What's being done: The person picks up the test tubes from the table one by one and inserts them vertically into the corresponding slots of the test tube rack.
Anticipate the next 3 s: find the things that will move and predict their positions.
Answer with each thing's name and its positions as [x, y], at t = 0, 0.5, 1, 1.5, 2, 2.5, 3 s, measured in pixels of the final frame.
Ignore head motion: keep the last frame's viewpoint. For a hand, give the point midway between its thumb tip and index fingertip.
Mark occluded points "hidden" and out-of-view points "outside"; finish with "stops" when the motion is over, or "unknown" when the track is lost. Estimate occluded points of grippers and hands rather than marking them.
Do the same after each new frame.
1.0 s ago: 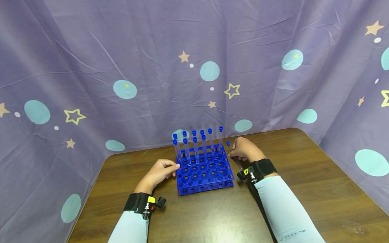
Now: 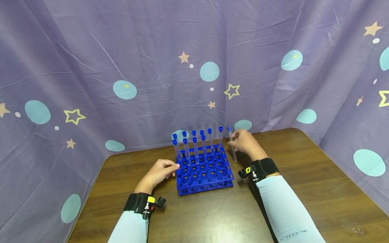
clear test tube with blue cap: [233, 145] [232, 140] [231, 137] [232, 132] [229, 126] [218, 138] [213, 145]
right hand: [226, 142] [226, 137] [227, 135] [229, 130] [225, 126] [213, 137] [208, 143]

